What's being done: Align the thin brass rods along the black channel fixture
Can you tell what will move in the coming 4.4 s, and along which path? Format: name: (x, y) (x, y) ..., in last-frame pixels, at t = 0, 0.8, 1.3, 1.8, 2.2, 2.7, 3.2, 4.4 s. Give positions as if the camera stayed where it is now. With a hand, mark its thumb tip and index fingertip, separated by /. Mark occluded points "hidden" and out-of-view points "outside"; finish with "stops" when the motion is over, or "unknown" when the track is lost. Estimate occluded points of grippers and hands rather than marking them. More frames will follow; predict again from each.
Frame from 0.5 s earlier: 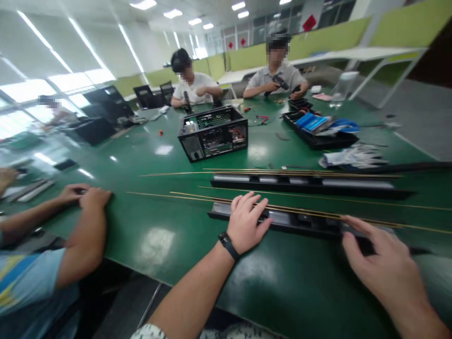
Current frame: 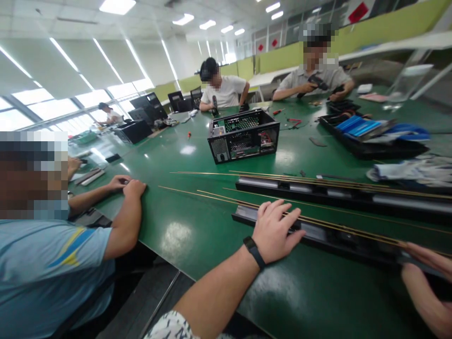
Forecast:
thin brass rod: hidden (286, 216) (287, 217) (292, 218) (302, 221) (319, 225) (334, 230) (389, 244)

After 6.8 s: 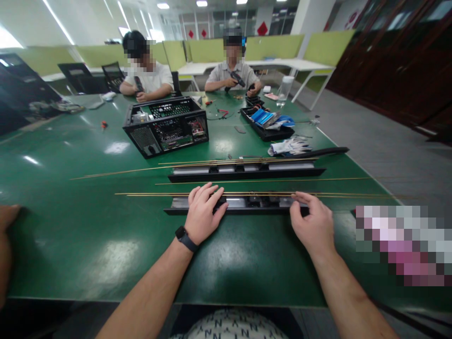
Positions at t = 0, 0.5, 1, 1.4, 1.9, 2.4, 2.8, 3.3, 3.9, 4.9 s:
thin brass rod: (266, 196) (254, 196) (245, 196) (237, 196) (230, 195) (227, 195) (223, 195) (221, 195) (219, 195) (219, 187)
black channel fixture: (242, 205) (242, 205) (242, 205) (242, 205) (242, 205) (242, 205) (242, 205) (242, 205) (240, 205) (238, 196)
left hand: (225, 202)/(225, 190) (225, 203)/(227, 192) (225, 203)/(228, 194) (225, 203)/(228, 194) (224, 203)/(228, 194) (224, 203)/(228, 194) (225, 203)/(228, 193) (225, 202)/(228, 193) (225, 203)/(228, 193) (226, 193)/(228, 184)
right hand: (293, 202)/(294, 194) (291, 203)/(290, 194) (287, 205)/(286, 194) (288, 205)/(287, 195) (286, 205)/(285, 194) (286, 205)/(285, 193) (285, 205)/(285, 194) (288, 203)/(288, 193) (287, 204)/(286, 195) (286, 187)/(284, 184)

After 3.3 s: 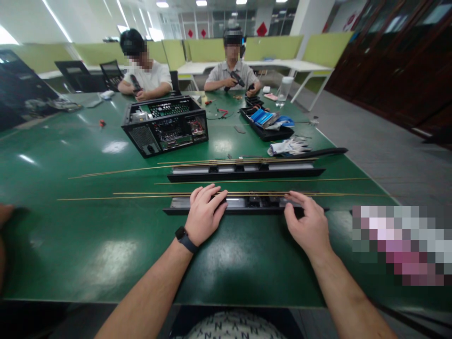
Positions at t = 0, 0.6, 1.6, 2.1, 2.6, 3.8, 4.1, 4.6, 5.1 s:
thin brass rod: (221, 195) (219, 195) (218, 187) (218, 180) stops
black channel fixture: (241, 205) (240, 205) (238, 196) (239, 188) (241, 187) (242, 191) stops
left hand: (224, 202)/(228, 193) (224, 202)/(228, 193) (226, 192)/(228, 184) (226, 185)/(228, 177) stops
right hand: (288, 203)/(288, 193) (287, 204)/(286, 195) (286, 187)/(284, 184) (284, 175)/(281, 176) (285, 178)/(283, 177) (287, 180)/(284, 180) stops

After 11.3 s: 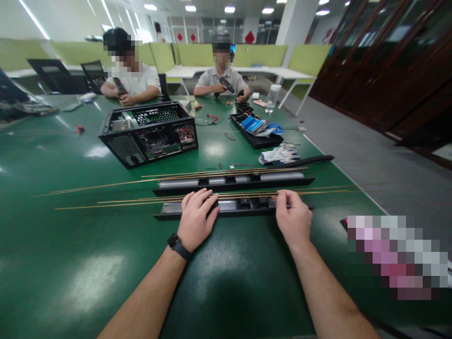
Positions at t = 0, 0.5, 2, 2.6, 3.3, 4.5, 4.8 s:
thin brass rod: (215, 199) (224, 198) (249, 196) (258, 196) (266, 195) (278, 194) (282, 194)
right hand: (281, 193)/(277, 193) (279, 194)/(274, 195) (286, 193)/(281, 196) (289, 192)/(284, 194) (281, 194)/(277, 195) (284, 193)/(282, 195) (289, 193)/(287, 195)

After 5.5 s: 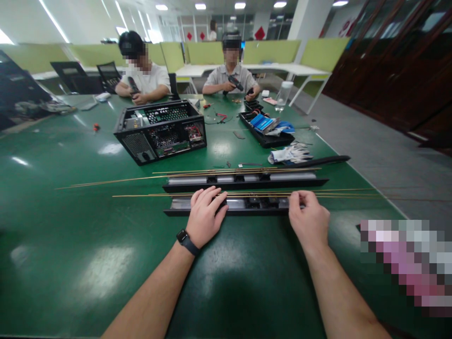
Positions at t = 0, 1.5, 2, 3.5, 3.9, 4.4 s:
thin brass rod: (293, 195) (286, 197) (277, 196) (253, 196) (247, 196) (237, 196)
right hand: (295, 193)/(294, 196) (284, 195)/(283, 197) (284, 195)/(282, 196) (299, 192)/(292, 196) stops

